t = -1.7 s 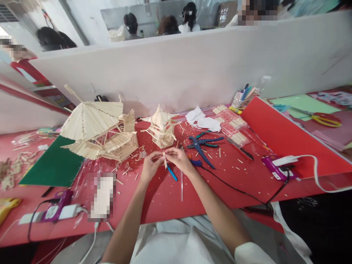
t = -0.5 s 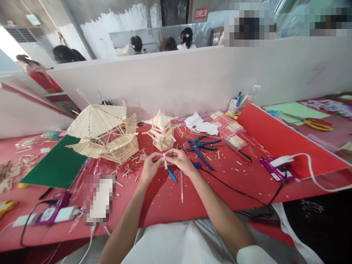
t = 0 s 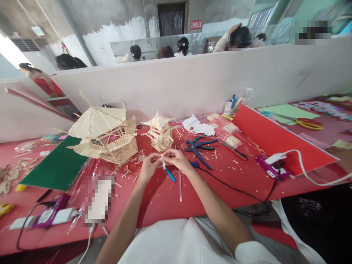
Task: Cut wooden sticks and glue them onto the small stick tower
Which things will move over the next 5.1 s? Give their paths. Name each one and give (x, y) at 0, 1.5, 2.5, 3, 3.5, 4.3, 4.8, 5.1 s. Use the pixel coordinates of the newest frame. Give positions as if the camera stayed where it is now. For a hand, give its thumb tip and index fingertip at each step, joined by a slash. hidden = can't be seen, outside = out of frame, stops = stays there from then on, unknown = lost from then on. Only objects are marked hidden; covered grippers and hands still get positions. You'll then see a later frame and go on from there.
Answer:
dark blue cutting pliers: (197, 150) (197, 150) (197, 149) (192, 147) (173, 156) (172, 159) stops
short wooden stick: (164, 163) (163, 165) (157, 170) stops
left hand: (165, 159)/(163, 158) (162, 158)/(160, 158) (157, 156)/(154, 156) (158, 155)/(158, 157) (155, 154)/(155, 156) (158, 155)/(160, 156) stops
right hand: (162, 159)/(163, 156) (159, 161)/(162, 158) (195, 154)/(201, 141) (192, 152)/(194, 142) (177, 160)/(173, 160) (176, 163)/(172, 163) stops

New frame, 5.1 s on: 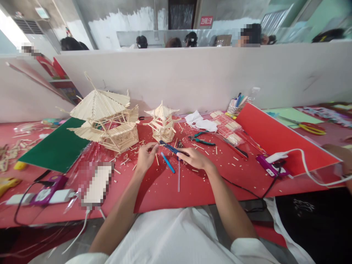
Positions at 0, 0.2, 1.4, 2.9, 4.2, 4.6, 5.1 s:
left hand: (158, 145)/(160, 146) (158, 146)/(160, 146) (157, 146)/(159, 147) (153, 142)/(152, 144) (158, 145)/(157, 145) (158, 144)/(156, 144) (157, 144)/(154, 143)
right hand: (177, 153)/(172, 152) (176, 154)/(172, 152) (174, 152)/(175, 156) (177, 146)/(174, 154) (172, 155)/(168, 151) stops

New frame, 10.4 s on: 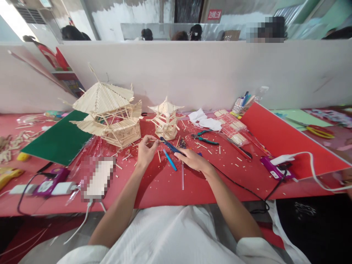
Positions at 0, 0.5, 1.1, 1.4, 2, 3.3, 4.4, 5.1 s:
dark blue cutting pliers: (173, 147) (172, 146) (178, 143) (191, 142) (195, 141) (198, 143) stops
thin wooden stick: (157, 141) (157, 141) (158, 140) (158, 140) (163, 141) (169, 131) stops
left hand: (159, 141)/(156, 140) (160, 141)/(156, 141) (159, 140)/(155, 139) (160, 141)/(155, 140) (161, 141)/(161, 141) (166, 131)/(162, 133) (166, 128)/(161, 128) (166, 127)/(161, 128)
right hand: (174, 153)/(169, 147) (176, 151)/(172, 147) (181, 147)/(178, 146) (192, 146)/(196, 141) (194, 144)/(199, 137) (174, 129)/(177, 133) (173, 126)/(178, 128) (173, 126)/(178, 128)

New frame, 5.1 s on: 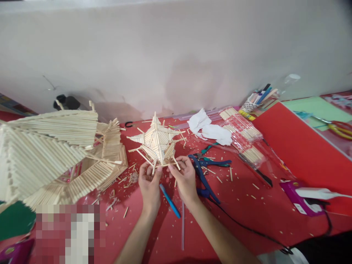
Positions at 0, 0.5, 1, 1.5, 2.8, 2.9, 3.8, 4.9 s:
thin wooden stick: (165, 166) (165, 166) (167, 184) (169, 179) (167, 166) stops
left hand: (160, 166)/(152, 163) (160, 166)/(152, 164) (163, 181)/(161, 180) (163, 181)/(160, 179) (163, 167)/(161, 167) (163, 166)/(162, 166) (164, 165)/(162, 165) (163, 167)/(162, 163)
right hand: (169, 165)/(177, 162) (169, 166)/(176, 162) (167, 188)/(171, 180) (175, 179)/(179, 175) (170, 165)/(179, 162) (170, 165)/(178, 162) stops

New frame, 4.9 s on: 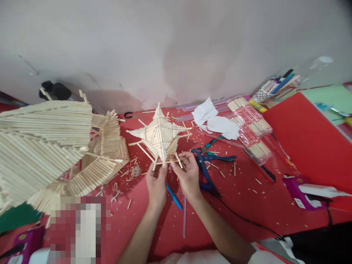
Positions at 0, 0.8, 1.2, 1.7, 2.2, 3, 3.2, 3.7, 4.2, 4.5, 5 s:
thin wooden stick: (168, 162) (168, 162) (168, 162) (168, 165) (172, 165) (174, 166) (171, 170) (170, 174) (170, 173) (166, 175) (158, 172)
left hand: (166, 164)/(165, 159) (165, 163)/(164, 158) (165, 163)/(164, 160) (164, 164)/(167, 162) (168, 167)/(170, 163) (165, 170)/(169, 167) (157, 168)/(159, 167) (155, 171)/(159, 170) (165, 176)/(166, 175) (162, 174)/(163, 174) (154, 171)/(155, 171)
right hand: (172, 163)/(179, 158) (170, 162)/(178, 158) (170, 162)/(178, 158) (173, 166)/(180, 157) (183, 164)/(185, 154) (183, 164)/(180, 157) (179, 168)/(177, 166) (178, 171)/(175, 171) (176, 171)/(174, 172) (172, 176)/(168, 175) (179, 168)/(177, 169)

